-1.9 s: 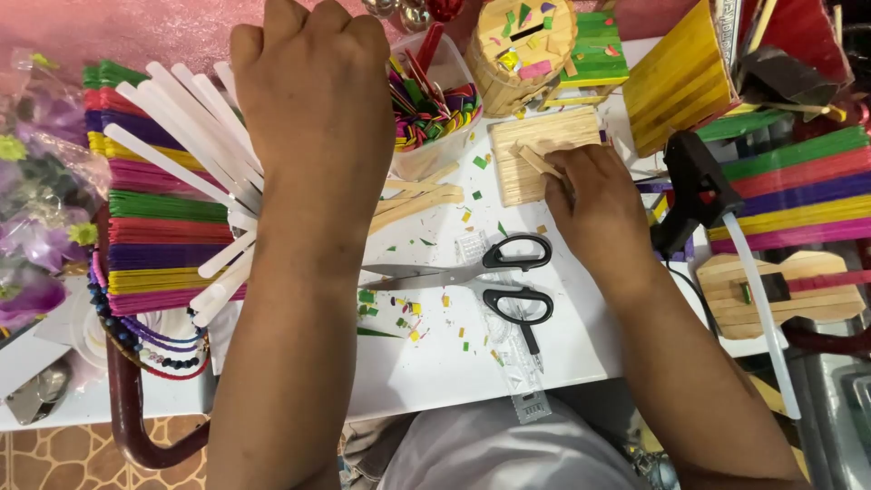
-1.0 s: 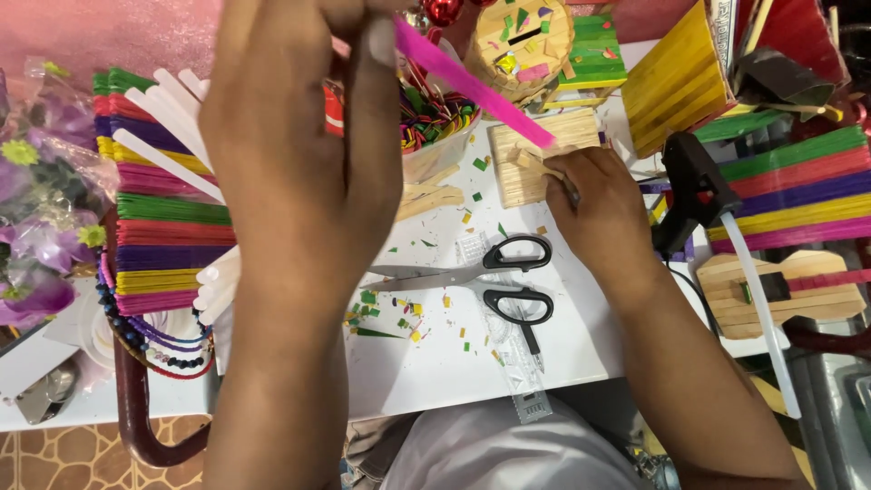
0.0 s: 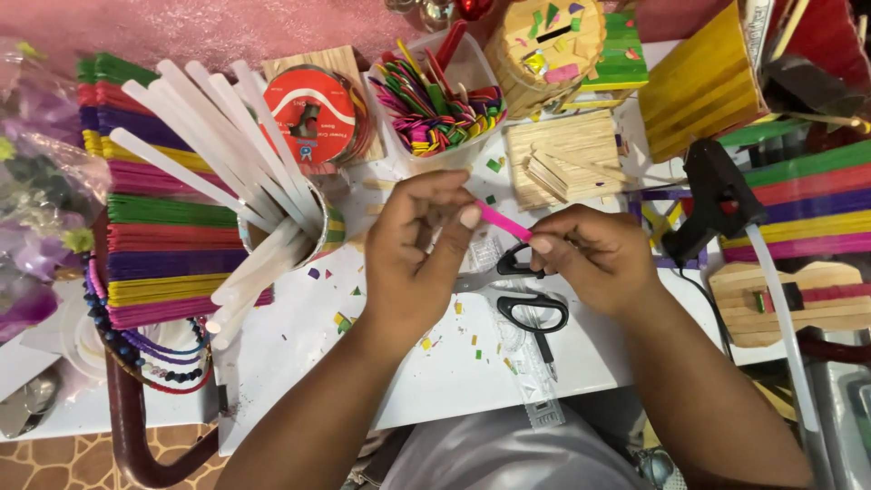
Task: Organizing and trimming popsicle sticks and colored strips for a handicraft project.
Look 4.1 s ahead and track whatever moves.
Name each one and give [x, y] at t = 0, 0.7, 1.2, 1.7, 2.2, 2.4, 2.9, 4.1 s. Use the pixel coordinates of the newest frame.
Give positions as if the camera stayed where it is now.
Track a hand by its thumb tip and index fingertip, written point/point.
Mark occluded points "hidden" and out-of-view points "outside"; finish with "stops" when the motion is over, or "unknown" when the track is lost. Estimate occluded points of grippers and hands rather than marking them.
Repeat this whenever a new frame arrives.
pink popsicle stick: [506, 225] [470, 238] [494, 264] [489, 257] [488, 258] [490, 258] [498, 265] [511, 259]
pink popsicle stick: hidden hidden hidden [385, 89] [385, 84] [391, 81] [527, 135] [516, 234]
left hand: [469, 210]/[463, 179] [457, 210]/[472, 195] [488, 229]/[508, 218] [488, 223]/[505, 212] [487, 222]/[505, 212] [489, 223]/[507, 212] [499, 232]/[500, 236] [507, 234]/[500, 215]
right hand: [539, 243]/[529, 245] [551, 227]/[538, 227] [427, 114]/[399, 116] [420, 86]/[402, 69] [395, 71]/[395, 67] [424, 71]/[408, 67] [607, 189]/[616, 198] [557, 304]/[568, 295]

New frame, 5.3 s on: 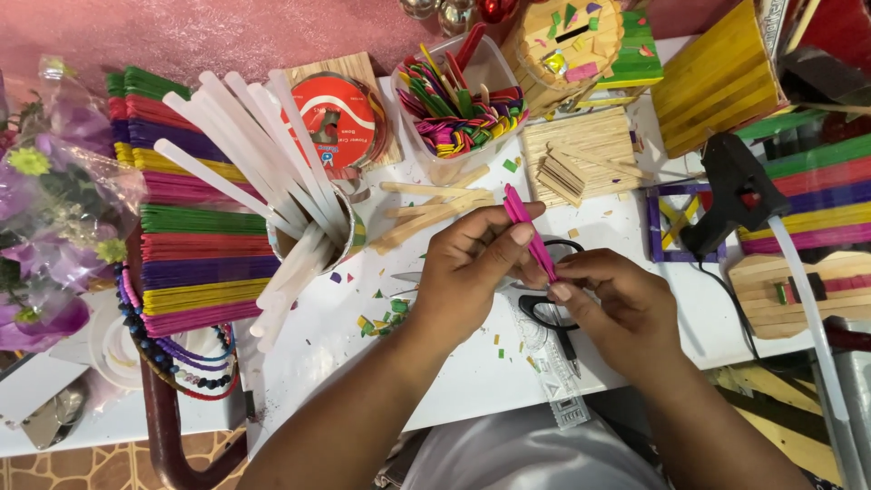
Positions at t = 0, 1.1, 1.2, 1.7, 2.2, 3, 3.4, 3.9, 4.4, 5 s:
left hand: [529, 230]/[539, 218] [526, 235]/[496, 173] [528, 239]/[509, 185] [534, 246]/[524, 213] stops
right hand: [564, 285]/[558, 272] [562, 288]/[560, 269] [565, 285]/[561, 266] [554, 280]/[555, 264] [457, 115]/[427, 108] [496, 98]/[508, 123] [496, 83]/[509, 86] [498, 59]/[494, 57] [423, 97]/[440, 107] [440, 94]/[434, 85]

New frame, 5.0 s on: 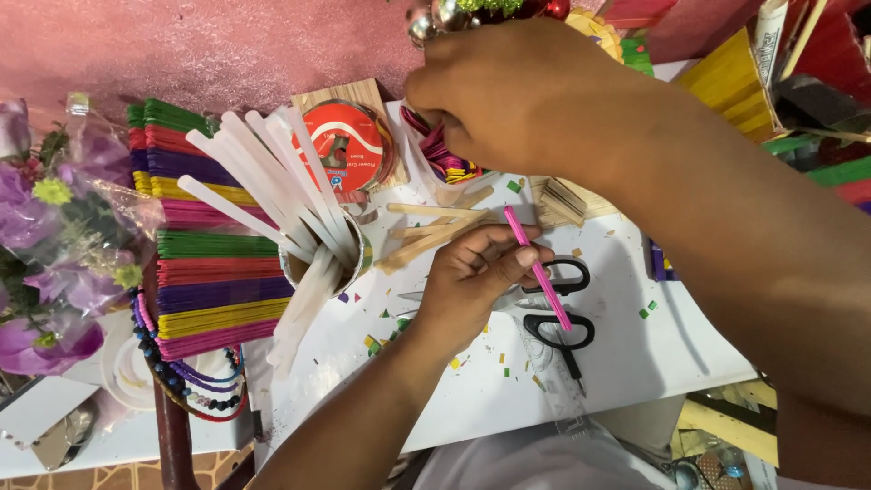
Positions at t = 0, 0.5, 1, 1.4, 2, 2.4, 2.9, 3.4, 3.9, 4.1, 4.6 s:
pink popsicle stick: [538, 269] [537, 267] [539, 268] [542, 275] [538, 275] [539, 266] [545, 274] [540, 262] [551, 290] [555, 300] [547, 300]
pink popsicle stick: hidden hidden [425, 122] [540, 185] hidden hidden hidden hidden hidden hidden hidden
left hand: [533, 252]/[537, 236] [531, 254]/[535, 235] [533, 253]/[538, 238] [529, 262]/[534, 238] [522, 264]/[522, 239] [548, 272]/[543, 240] [557, 282]/[551, 245] [555, 276]/[548, 239] [544, 276]/[538, 229] stops
right hand: [453, 123]/[447, 114] [433, 139]/[439, 137] [436, 102]/[448, 100] [625, 262]/[610, 246] [578, 356]/[586, 335] [578, 321]/[581, 288] [571, 309]/[558, 294] [554, 314]/[550, 289] [595, 274]/[593, 236] [558, 169]/[545, 167] [477, 135]/[461, 156]

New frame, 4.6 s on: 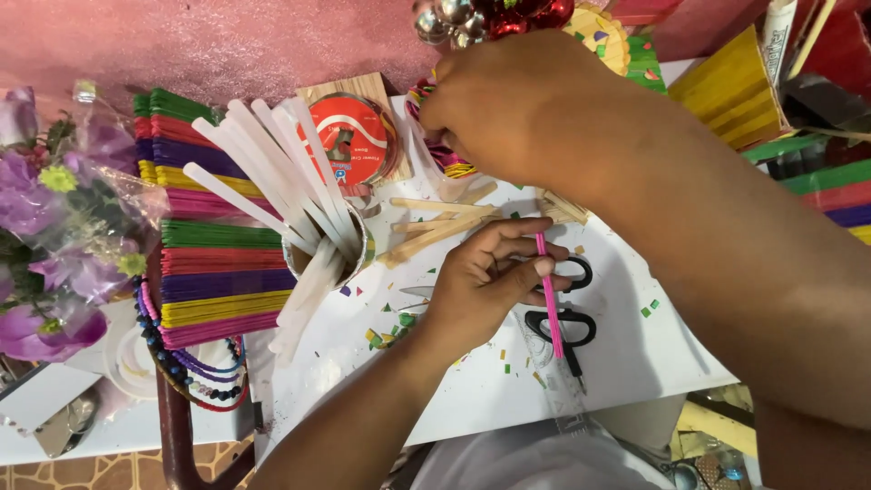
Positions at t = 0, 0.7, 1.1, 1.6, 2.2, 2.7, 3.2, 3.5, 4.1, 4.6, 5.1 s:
pink popsicle stick: [548, 294] [547, 293] [547, 292] [549, 294] [549, 290] [545, 269] [534, 261] [534, 257] [534, 256] [547, 264] [542, 259]
pink popsicle stick: hidden [437, 128] [440, 113] [450, 111] [472, 73] [545, 248] hidden hidden hidden hidden hidden
left hand: [549, 265]/[548, 226] [546, 262]/[547, 225] [547, 263]/[546, 225] [547, 264]/[549, 225] [542, 263]/[532, 203] [515, 249]/[505, 214] [511, 249]/[494, 210] [522, 260]/[507, 218] [549, 266]/[538, 233] [550, 267]/[547, 249] [542, 258]/[537, 239]
right hand: [480, 128]/[464, 148] [454, 101]/[454, 117] [463, 82]/[472, 87] [494, 87]/[483, 91] [558, 50]/[545, 45] [609, 311]/[613, 298] [586, 322]/[584, 300] [577, 303]/[570, 292] [566, 303]/[563, 290] [585, 169]/[586, 163] [454, 84]/[405, 85]

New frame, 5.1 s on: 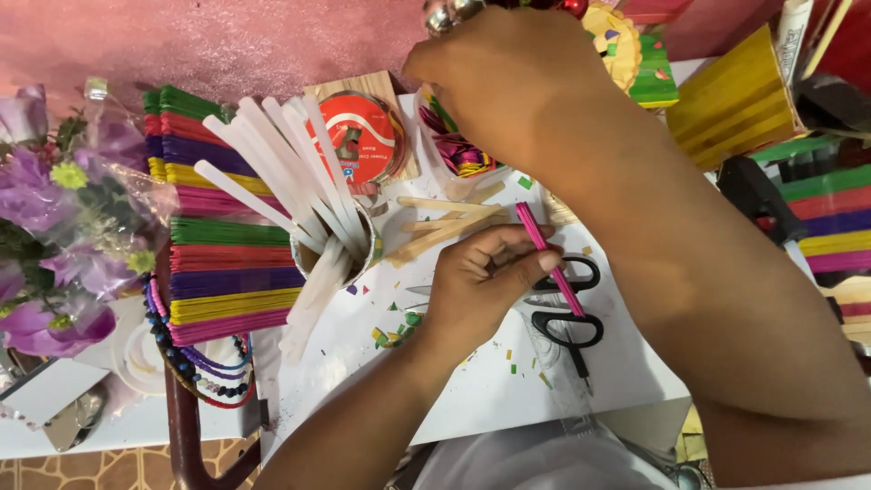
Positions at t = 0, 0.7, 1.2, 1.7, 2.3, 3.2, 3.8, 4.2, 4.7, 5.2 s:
pink popsicle stick: hidden [434, 121] [474, 86] hidden hidden hidden hidden hidden hidden hidden
plain wooden popsicle stick: hidden hidden hidden hidden hidden hidden hidden [562, 72] [545, 53] [531, 92]
right hand: [464, 84]/[415, 85] [440, 105]/[440, 107] [532, 45]/[524, 58] [484, 107]/[449, 99] [531, 87]/[538, 91] [531, 112]/[528, 127] [515, 96]/[531, 107] [670, 36]/[661, 52] [636, 61]/[624, 69] [604, 70]/[578, 68]

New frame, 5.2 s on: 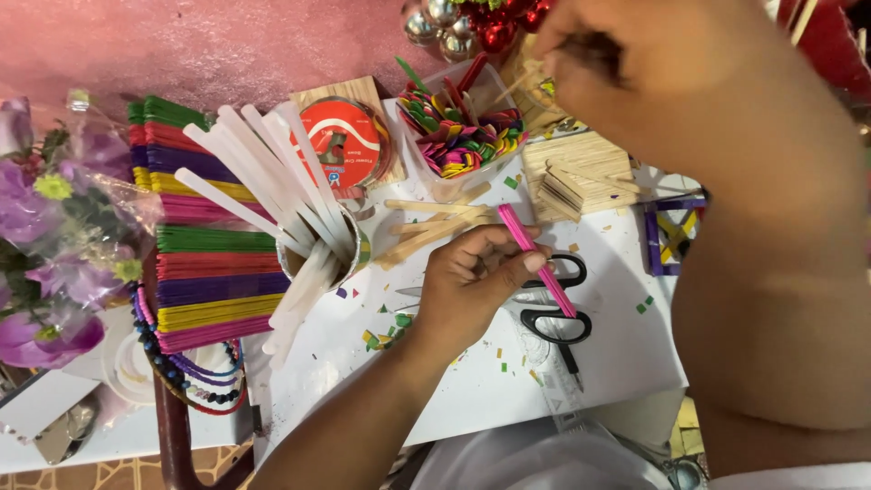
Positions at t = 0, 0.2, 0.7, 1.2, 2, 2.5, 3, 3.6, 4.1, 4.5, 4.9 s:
pink popsicle stick: [538, 261] [535, 260] [534, 260] [535, 259] [535, 260] [535, 260] [536, 260] [522, 255] [514, 256] [517, 248] [519, 256]
plain wooden popsicle stick: [506, 93] [482, 98] hidden hidden hidden hidden hidden hidden hidden hidden hidden
pink popsicle stick: hidden hidden hidden hidden [481, 89] [464, 102] [470, 87] [564, 201] [549, 231] [543, 232] [523, 246]
left hand: [538, 261]/[531, 251] [534, 260]/[529, 246] [533, 259]/[529, 242] [533, 258]/[528, 248] [534, 259]/[530, 247] [535, 260]/[529, 245] [534, 260]/[530, 247] [518, 260]/[510, 239] [512, 267]/[510, 234] [517, 253]/[512, 230] [524, 263]/[513, 228]
right hand: [575, 70]/[551, 68] [511, 79]/[512, 88] [516, 122]/[508, 130] [512, 137]/[519, 137] [509, 73]/[495, 71] [473, 97]/[472, 98] [502, 75]/[469, 40] [655, 194]/[678, 192] [623, 253]/[623, 227] [609, 263]/[613, 242] [578, 287]/[576, 279]

